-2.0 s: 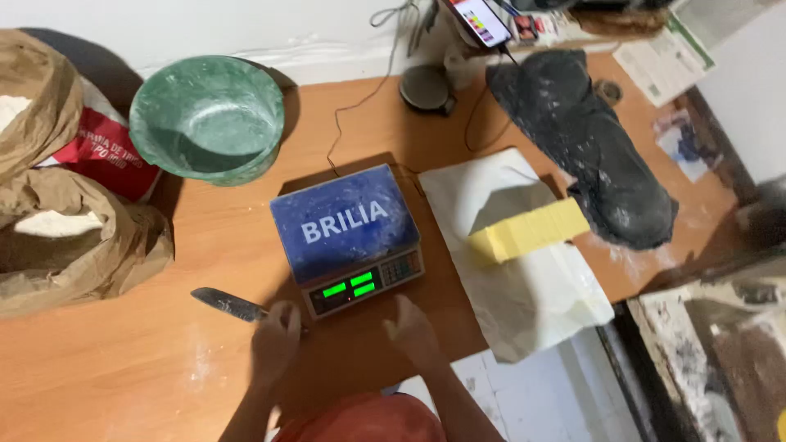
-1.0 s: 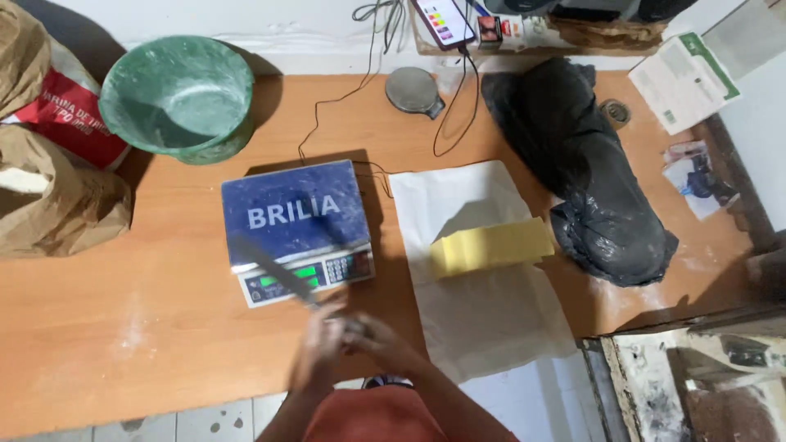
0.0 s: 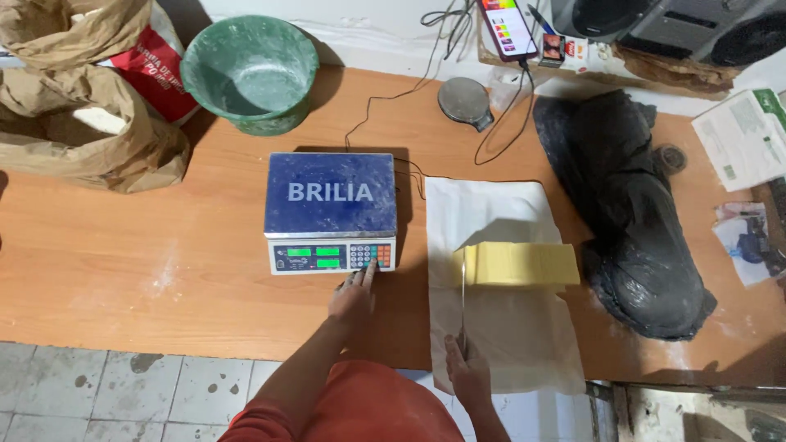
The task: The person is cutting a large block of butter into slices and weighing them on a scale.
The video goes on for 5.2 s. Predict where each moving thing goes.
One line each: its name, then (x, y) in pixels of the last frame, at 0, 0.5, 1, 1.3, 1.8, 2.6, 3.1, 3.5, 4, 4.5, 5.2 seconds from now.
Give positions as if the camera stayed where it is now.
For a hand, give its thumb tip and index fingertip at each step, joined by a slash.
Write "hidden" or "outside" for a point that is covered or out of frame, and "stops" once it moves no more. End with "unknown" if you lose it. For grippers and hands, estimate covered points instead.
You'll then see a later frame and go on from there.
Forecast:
steel kitchen knife: (464, 307) (447, 312) (465, 320) (478, 330) (511, 345) (484, 322) (482, 320) (483, 323) (476, 323) (446, 298) (423, 238)
left hand: (372, 294)/(371, 260) (371, 299)/(371, 262) (371, 300)/(371, 265) (369, 295)/(367, 259) (372, 299)/(368, 259) (369, 293)/(371, 258) (366, 296)/(371, 261) (368, 295)/(371, 259) (369, 295)/(369, 260) (268, 218)/(262, 217) (264, 232)/(277, 233)
right hand: (448, 340)/(448, 355) (432, 349)/(426, 353) (461, 349)/(448, 339) (477, 359)/(466, 353) (509, 375)/(498, 366) (479, 354)/(470, 350) (479, 351)/(470, 343) (480, 352)/(470, 344) (473, 349)/(464, 345) (439, 330)/(437, 325) (414, 256)/(413, 250)

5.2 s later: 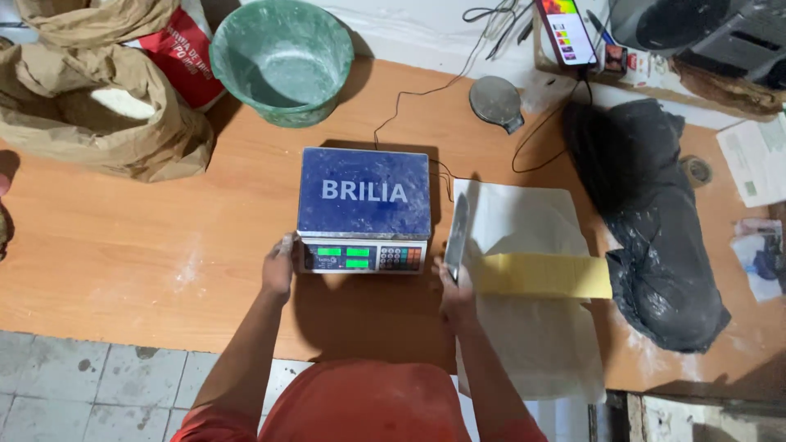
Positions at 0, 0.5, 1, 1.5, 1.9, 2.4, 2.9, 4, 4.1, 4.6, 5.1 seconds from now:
steel kitchen knife: (454, 250) (443, 228) (444, 257) (441, 262) (440, 268) (432, 271) (430, 265) (442, 237) (442, 220) (433, 199) (446, 207)
white digital scale base with keypad: (362, 250) (362, 250) (362, 250) (362, 250) (362, 250) (362, 250) (362, 250) (362, 250) (362, 250) (359, 249) (378, 218)
left hand: (289, 236)/(300, 236) (278, 246)/(293, 242) (313, 291)/(300, 260) (315, 295)/(306, 259) (315, 294)/(303, 259) (315, 295)/(305, 258) (314, 295)/(302, 258) (311, 286)/(302, 257) (309, 284)/(300, 257) (297, 269)/(299, 254) (305, 233)/(303, 226)
right hand: (445, 268)/(443, 262) (427, 266)/(429, 266) (404, 278)/(423, 277) (401, 274)/(418, 271) (405, 272)/(423, 275) (403, 271)/(421, 276) (402, 273)/(422, 276) (436, 251)/(436, 246) (436, 236)/(436, 233) (434, 223)/(435, 223) (443, 250)/(456, 239)

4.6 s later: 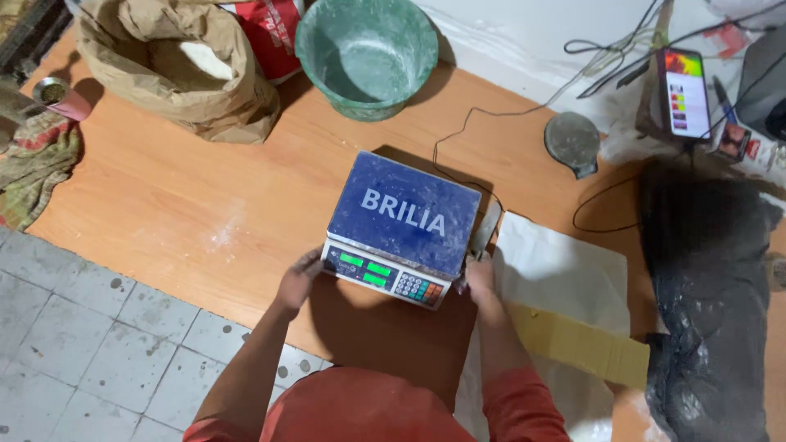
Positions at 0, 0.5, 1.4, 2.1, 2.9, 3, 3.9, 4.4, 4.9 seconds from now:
steel kitchen knife: (479, 246) (490, 263) (526, 296) stops
blue BRILIA scale platter: (404, 214) (403, 221) (432, 157) (409, 216) (327, 177) (303, 177) (309, 189) (370, 207) (401, 221)
white digital scale base with keypad: (386, 273) (417, 276) stops
left hand: (319, 264)/(325, 248) (337, 231)/(338, 222) (358, 126)/(359, 123) (350, 199)/(348, 189) (261, 199)/(274, 189) (247, 204)/(261, 193) (249, 213)/(262, 204) (310, 210)/(318, 202) (358, 206)/(348, 201)
right hand: (469, 255)/(469, 255) (470, 288)/(487, 281) (504, 210)/(508, 203) (468, 254)/(475, 247) (426, 298)/(452, 274) (422, 301)/(443, 280) (421, 300)/(440, 284) (477, 262)/(475, 245) (458, 265)/(471, 250)

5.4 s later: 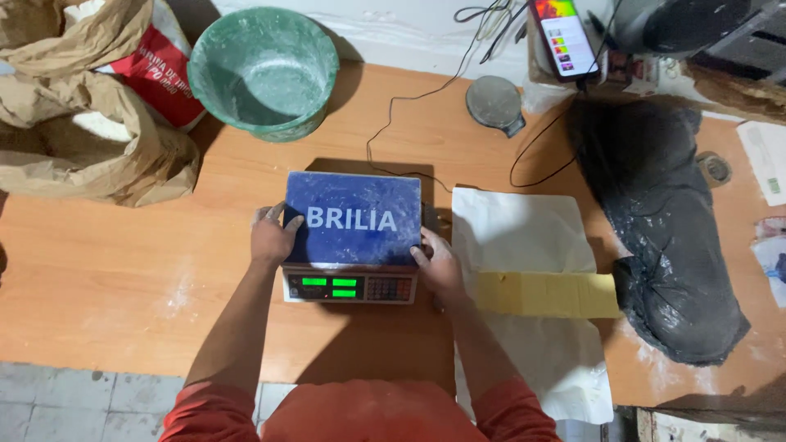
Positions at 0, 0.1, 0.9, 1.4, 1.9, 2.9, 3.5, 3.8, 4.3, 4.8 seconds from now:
steel kitchen knife: (430, 221) (430, 221) (430, 221) (430, 221) (430, 221) (359, 225) stops
white digital scale base with keypad: (349, 282) (349, 282) (349, 282) (335, 291) (336, 284) stops
left hand: (301, 219)/(282, 204) (300, 221)/(284, 208) (262, 275)/(268, 272) (286, 290)/(290, 281) (282, 294)/(278, 283) (285, 302)/(281, 286) stops
right hand: (414, 249)/(424, 226) (412, 251)/(421, 229) (424, 288)/(428, 278) (413, 293)/(425, 277) (411, 311)/(414, 283) (400, 259)/(397, 236) (388, 294)/(399, 281) (386, 294)/(400, 280) (389, 289)/(399, 279) (402, 248)/(412, 230)

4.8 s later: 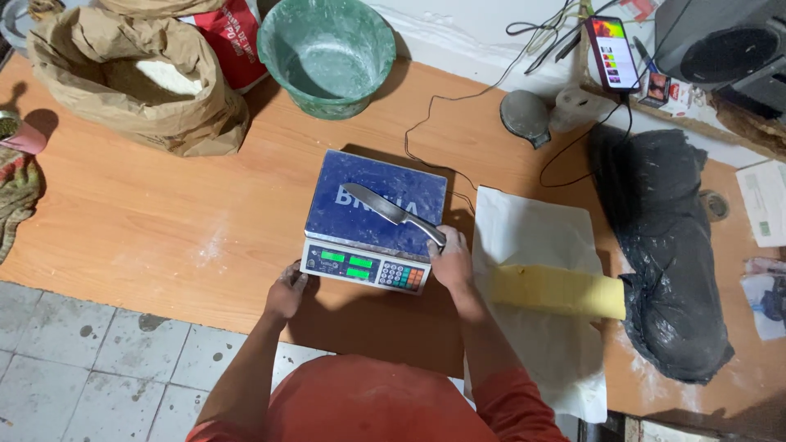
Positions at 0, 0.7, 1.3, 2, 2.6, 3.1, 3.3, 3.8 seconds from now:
steel kitchen knife: (393, 212) (465, 256) (466, 251) stops
left hand: (305, 276)/(306, 265) (306, 281)/(303, 269) (309, 284)/(301, 269) (311, 286)/(309, 276) stops
right hand: (431, 242)/(442, 227) (455, 312)/(468, 292) (410, 280)/(418, 270) (405, 285)/(426, 266) (405, 285)/(424, 267) (407, 282)/(420, 269) (426, 283)/(435, 271) (459, 279)/(470, 274)

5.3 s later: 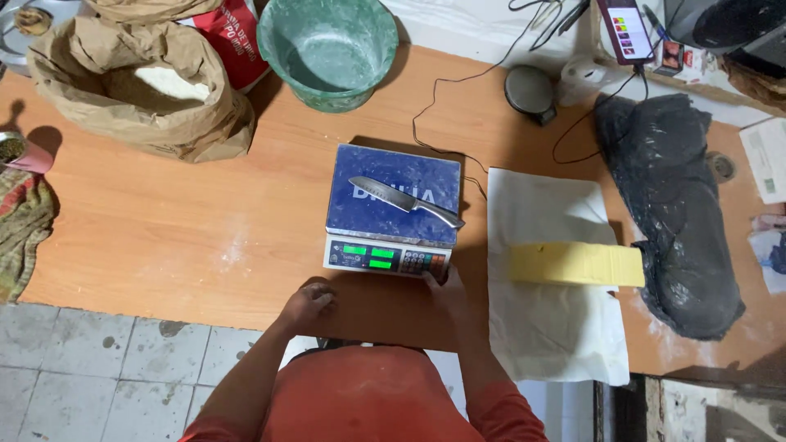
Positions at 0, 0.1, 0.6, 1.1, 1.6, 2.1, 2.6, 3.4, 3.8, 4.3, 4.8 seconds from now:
steel kitchen knife: (405, 201) (405, 201) (400, 198) (478, 245) stops
left hand: (330, 296)/(335, 292) (324, 295)/(326, 289) (301, 304)/(284, 268) (303, 300)/(284, 257) stops
right hand: (425, 273)/(444, 264) (427, 276)/(447, 264) (433, 222)/(436, 200) (477, 277)/(487, 271) (426, 275)/(443, 253) (426, 270)/(439, 258) stops

